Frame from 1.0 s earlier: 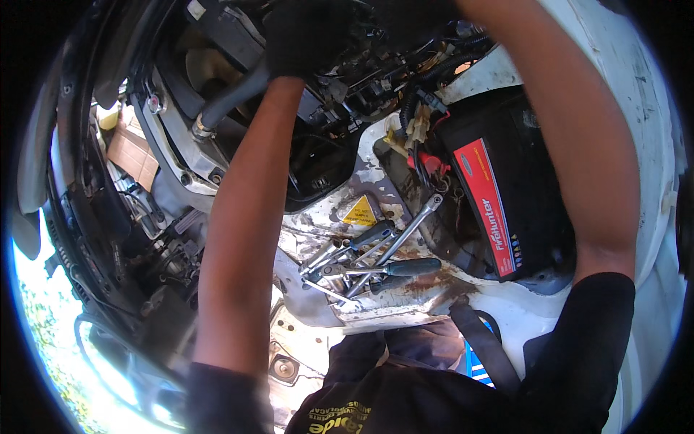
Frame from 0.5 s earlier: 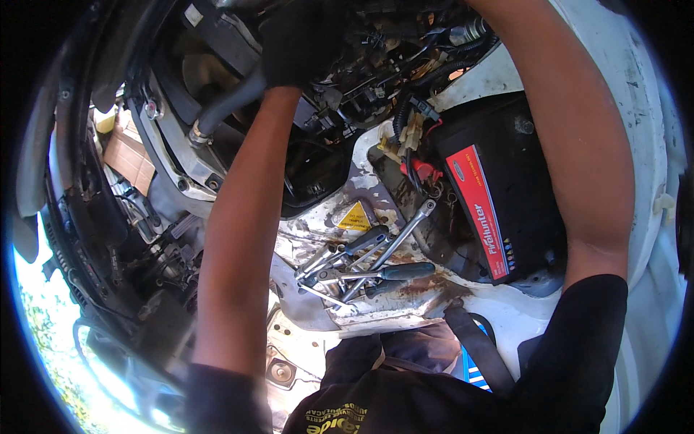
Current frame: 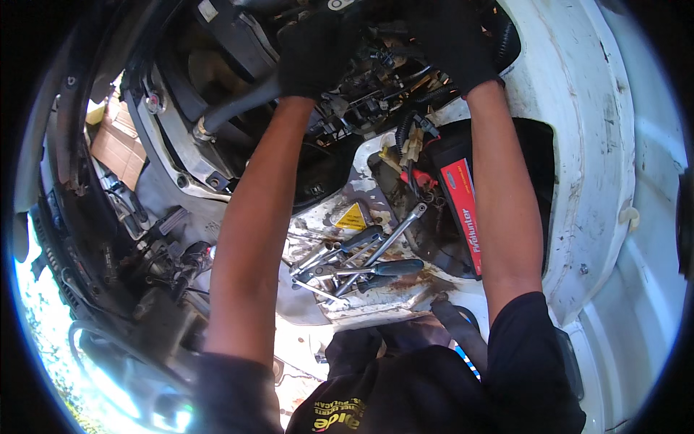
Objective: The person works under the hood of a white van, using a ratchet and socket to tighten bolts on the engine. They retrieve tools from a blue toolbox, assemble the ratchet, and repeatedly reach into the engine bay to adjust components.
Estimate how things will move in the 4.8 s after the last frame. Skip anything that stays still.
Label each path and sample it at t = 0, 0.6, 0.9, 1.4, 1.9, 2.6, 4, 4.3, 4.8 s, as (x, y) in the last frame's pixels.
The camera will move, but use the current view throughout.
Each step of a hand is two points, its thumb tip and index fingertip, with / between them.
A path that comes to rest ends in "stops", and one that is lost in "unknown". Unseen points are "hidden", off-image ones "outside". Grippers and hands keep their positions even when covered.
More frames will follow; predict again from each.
teal-handled ratchet wrench: (340, 4) (234, 97) (309, 253) (335, 257) (349, 213) hidden hidden hidden hidden
left hand: (350, 22)/(341, 23) (286, 157)/(276, 138) (319, 283)/(331, 284) (345, 290)/(354, 285) (359, 253)/(365, 239) (335, 18)/outside (351, 24)/(346, 12) (352, 23)/(346, 11) (336, 38)/(335, 13)
right hand: (396, 26)/(392, 13) (364, 21)/(358, 6) (370, 32)/(357, 16) (369, 31)/(356, 13) (369, 23)/(355, 7) (400, 29)/outside (418, 19)/(427, 6) (440, 17)/(444, 5) (450, 22)/(448, 8)

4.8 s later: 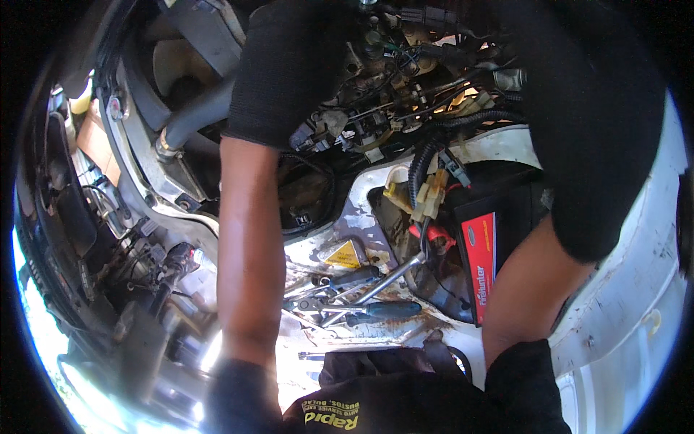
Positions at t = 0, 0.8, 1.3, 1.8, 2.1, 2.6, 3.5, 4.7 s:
left hand: (347, 25)/outside (339, 323)/(346, 316) (347, 321)/(348, 309) (351, 323)/(351, 312) stops
right hand: (531, 33)/(526, 11) (405, 11)/outside (412, 12)/outside (405, 13)/outside (425, 10)/outside (417, 17)/outside (435, 17)/(428, 0) (465, 25)/outside

